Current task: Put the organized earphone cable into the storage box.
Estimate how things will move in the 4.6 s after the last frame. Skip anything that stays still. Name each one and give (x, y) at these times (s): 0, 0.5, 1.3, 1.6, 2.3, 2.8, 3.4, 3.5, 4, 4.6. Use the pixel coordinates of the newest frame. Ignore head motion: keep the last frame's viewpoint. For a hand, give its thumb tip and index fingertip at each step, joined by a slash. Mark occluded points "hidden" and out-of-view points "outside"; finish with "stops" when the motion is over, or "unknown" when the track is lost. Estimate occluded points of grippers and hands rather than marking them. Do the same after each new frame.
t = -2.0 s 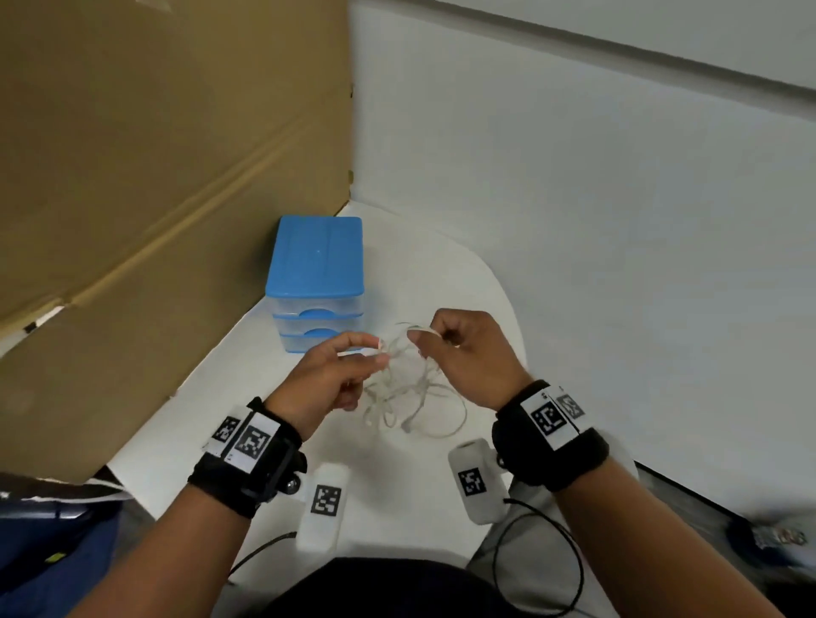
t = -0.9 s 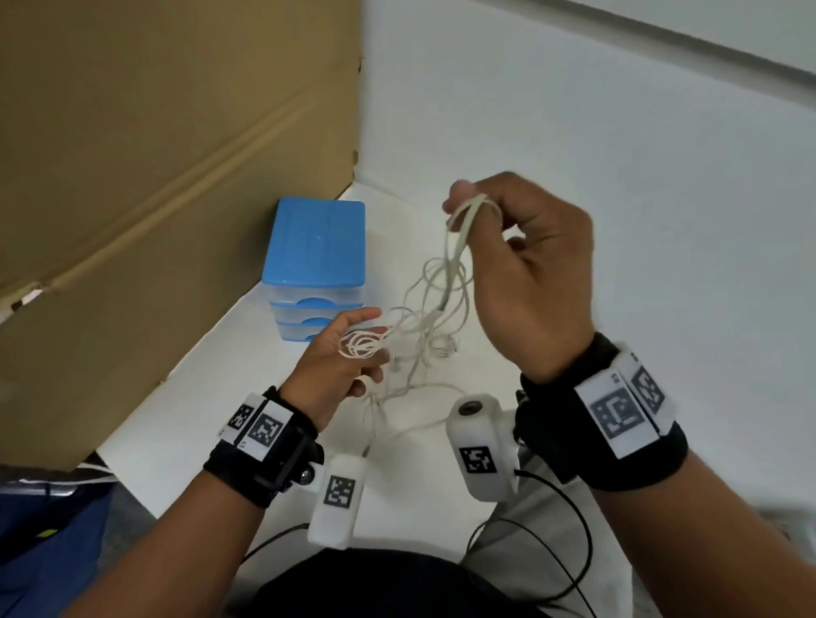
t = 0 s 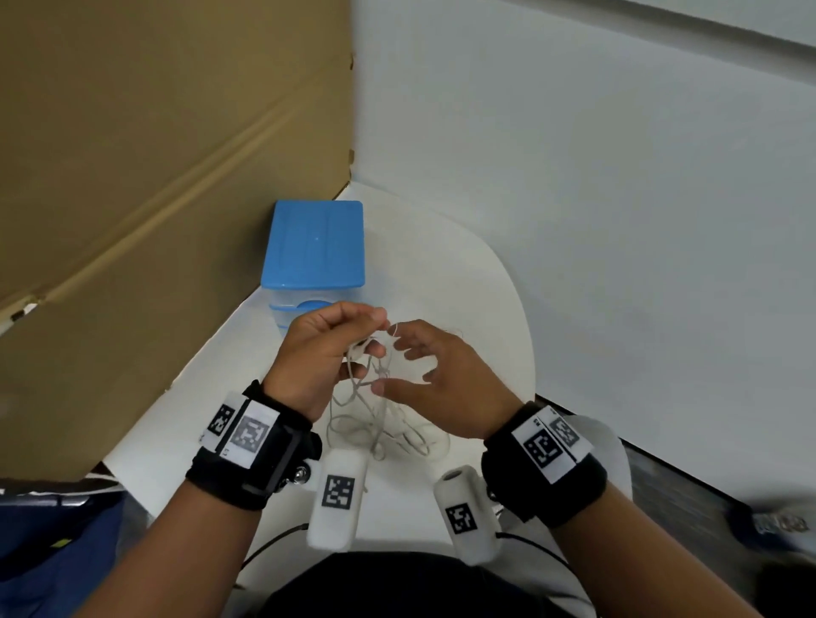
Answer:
white earphone cable: (376, 395) (415, 379) (422, 380) (433, 364) (444, 359) (465, 382) (502, 357) (498, 359) (453, 349) (401, 348)
left hand: (380, 313)/(384, 319) (386, 346)/(383, 338) (379, 340)/(383, 348) (332, 298)/(342, 323) (363, 305)/(354, 322) (355, 332)/(349, 307) (296, 279)/(319, 310) (301, 287)/(329, 310) (321, 277)/(340, 284) (402, 335)/(413, 312)
right hand: (373, 382)/(382, 341) (426, 308)/(423, 317) (454, 292)/(439, 305) (497, 295)/(485, 317) (534, 296)/(516, 302) (522, 326)/(512, 333) (528, 280)/(514, 330) (516, 252)/(488, 313) (483, 223)/(473, 286) (435, 187)/(428, 267)

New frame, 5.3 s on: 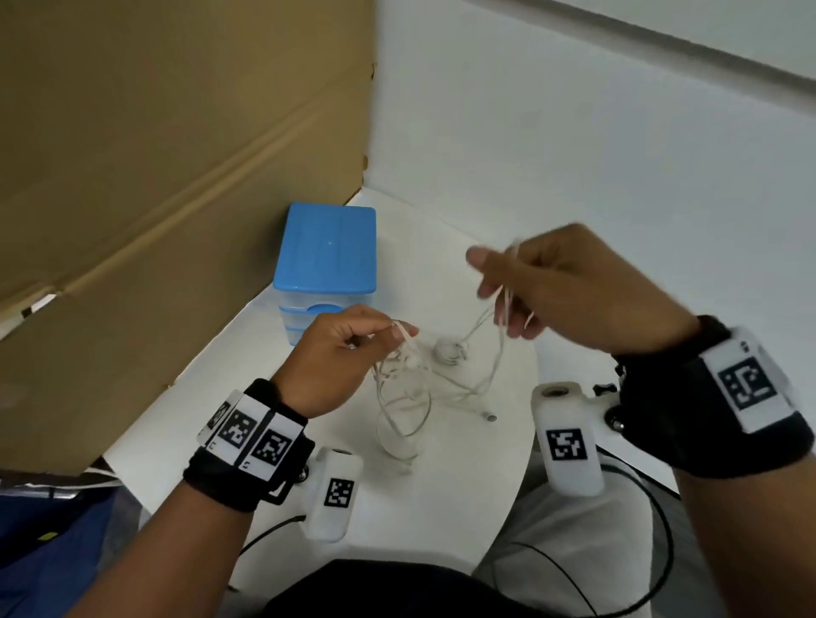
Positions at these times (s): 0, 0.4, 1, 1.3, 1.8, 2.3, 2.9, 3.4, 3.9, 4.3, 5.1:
white earphone cable: (427, 373) (398, 393) (401, 390) (412, 384) (425, 351) (411, 369) (415, 371) (420, 372) (421, 378) (428, 383) (423, 374)
left hand: (402, 331)/(415, 342) (402, 348)/(410, 357) (401, 356)/(402, 335) (399, 349)/(398, 340) (386, 353)/(387, 352) (415, 363)/(400, 335) (435, 353)/(418, 346) (434, 332)/(428, 326) (420, 320)/(412, 344) (413, 340)/(413, 378) (424, 339)/(428, 350)
right hand: (467, 251)/(486, 304) (380, 342)/(401, 338) (422, 328)/(421, 344) (444, 325)/(439, 340) (495, 260)/(492, 276) (449, 289)/(453, 307) (428, 274)/(430, 289) (453, 277)/(451, 284) (426, 328)/(444, 342) (451, 324)/(450, 334) (437, 323)/(449, 353)

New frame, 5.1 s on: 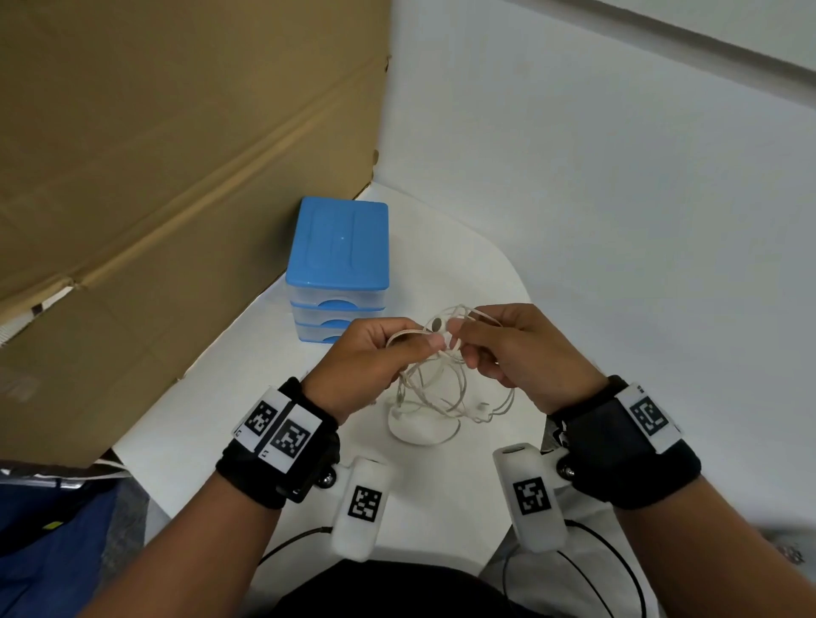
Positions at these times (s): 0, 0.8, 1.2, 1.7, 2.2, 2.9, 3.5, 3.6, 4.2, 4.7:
white earphone cable: (440, 373) (434, 376) (431, 374) (428, 370) (448, 352) (454, 375) (444, 384) (441, 384) (456, 374) (452, 375)
left hand: (441, 338)/(445, 350) (413, 312)/(423, 338) (421, 315)/(435, 335) (415, 312)/(423, 327) (414, 316)/(416, 315) (461, 343)/(459, 329) (444, 330)/(455, 323) (437, 319)/(451, 320) (452, 366)/(460, 363) (450, 373)/(434, 355)
right hand: (454, 322)/(466, 353) (464, 334)/(460, 344) (455, 343)/(450, 352) (441, 317)/(439, 338) (481, 249)/(476, 272) (485, 237)/(469, 263) (457, 335)/(468, 338) (458, 333)/(472, 341) (513, 273)/(509, 272) (489, 325)/(481, 335)

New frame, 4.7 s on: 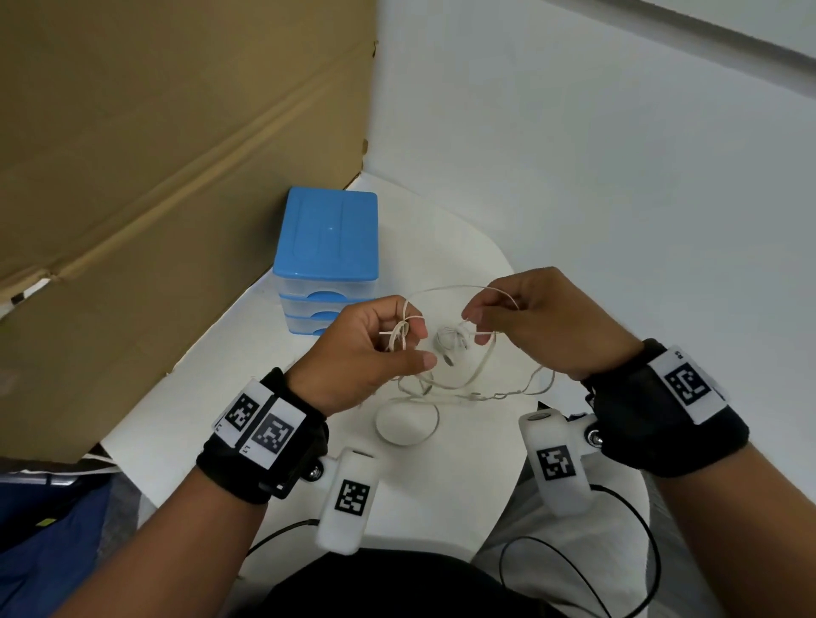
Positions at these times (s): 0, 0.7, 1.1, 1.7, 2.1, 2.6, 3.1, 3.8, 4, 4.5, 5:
white earphone cable: (440, 363) (440, 356) (443, 342) (447, 300) (456, 371) (416, 386) (404, 370) (414, 365) (418, 348) (416, 346) (418, 338)
left hand: (438, 361)/(421, 343) (428, 331)/(438, 307) (404, 300)/(414, 302) (336, 286)/(346, 298) (466, 341)/(467, 331) (402, 301)/(413, 295) (416, 329)/(404, 315) (405, 331)/(398, 342) (415, 333)/(391, 384) (415, 324)/(410, 288) (398, 321)/(418, 296)
right hand: (477, 313)/(469, 323) (496, 235)/(489, 278) (552, 154)/(513, 200) outside/(608, 27) (478, 75)/(443, 134) (439, 301)/(446, 288) (401, 336)/(392, 322) (419, 296)/(416, 312) (431, 279)/(421, 287) (430, 274)/(408, 278) (442, 299)/(436, 305)

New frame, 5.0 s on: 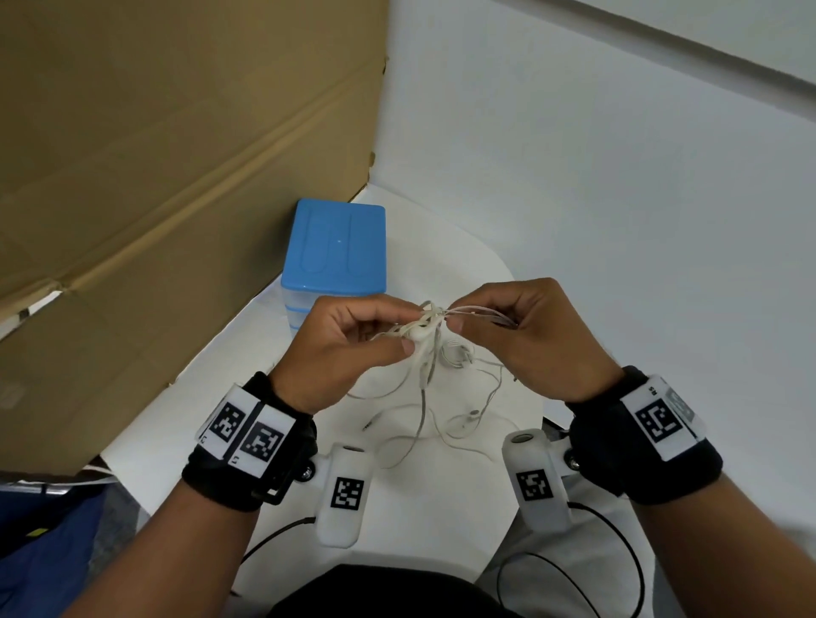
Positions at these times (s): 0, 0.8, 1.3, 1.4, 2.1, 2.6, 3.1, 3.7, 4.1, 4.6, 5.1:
white earphone cable: (430, 357) (439, 374) (429, 357) (431, 357) (385, 315) (387, 349) (421, 330) (453, 292) (436, 364) (445, 334) (421, 379)
left hand: (411, 340)/(431, 315) (434, 327)/(441, 305) (411, 313)/(423, 300) (408, 310)/(419, 297) (320, 264)/(326, 252) (344, 269)/(353, 260) (373, 292)/(375, 282) (365, 346)/(368, 347) (367, 276)/(377, 257) (412, 315)/(422, 314) (381, 290)/(402, 294)
right hand: (454, 318)/(448, 323) (461, 299)/(439, 307) (468, 307)/(455, 313) (492, 276)/(461, 307) (536, 231)/(480, 320) (445, 362)/(441, 347) (503, 256)/(500, 270) (622, 7)/(611, 40) (448, 203)/(449, 228) (590, 71)/(579, 100) (453, 259)/(459, 282)

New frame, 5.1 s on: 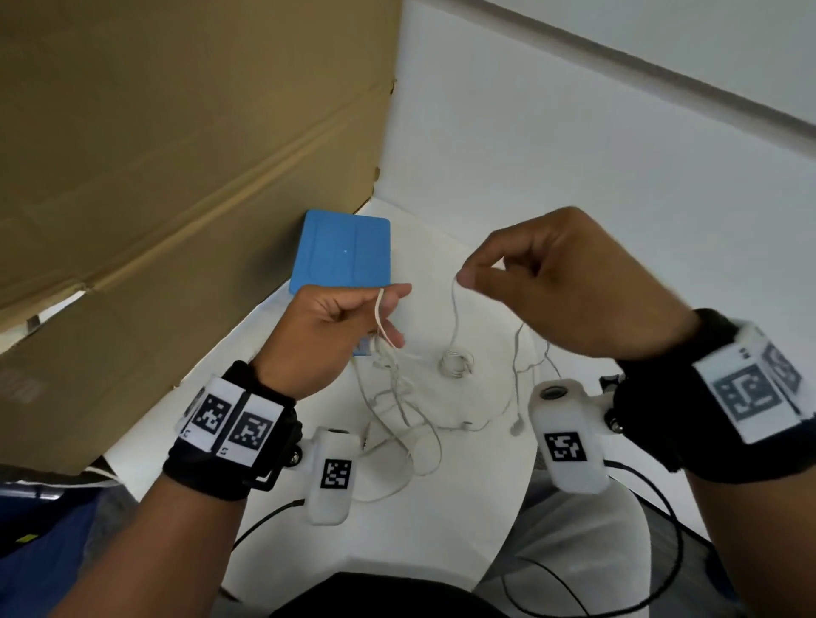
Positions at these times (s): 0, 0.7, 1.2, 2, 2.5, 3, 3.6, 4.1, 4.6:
white earphone cable: (427, 382) (425, 374) (416, 375) (424, 383) (438, 333) (441, 354) (467, 393) (440, 273) (498, 288)
left hand: (390, 298)/(410, 302) (408, 302)/(412, 311) (391, 282)/(403, 270) (384, 271)/(402, 262) (344, 258)/(357, 266) (342, 279)/(364, 316) (419, 353)/(411, 314) (275, 237)/(285, 273) (242, 263)/(253, 288)
right hand: (461, 268)/(466, 291) (436, 294)/(441, 317) (420, 359)/(420, 340) (434, 341)/(442, 354) (523, 285)/(534, 305) (492, 298)/(504, 320) (449, 315)/(459, 324) (550, 294)/(577, 319) (815, 297)/(741, 315)

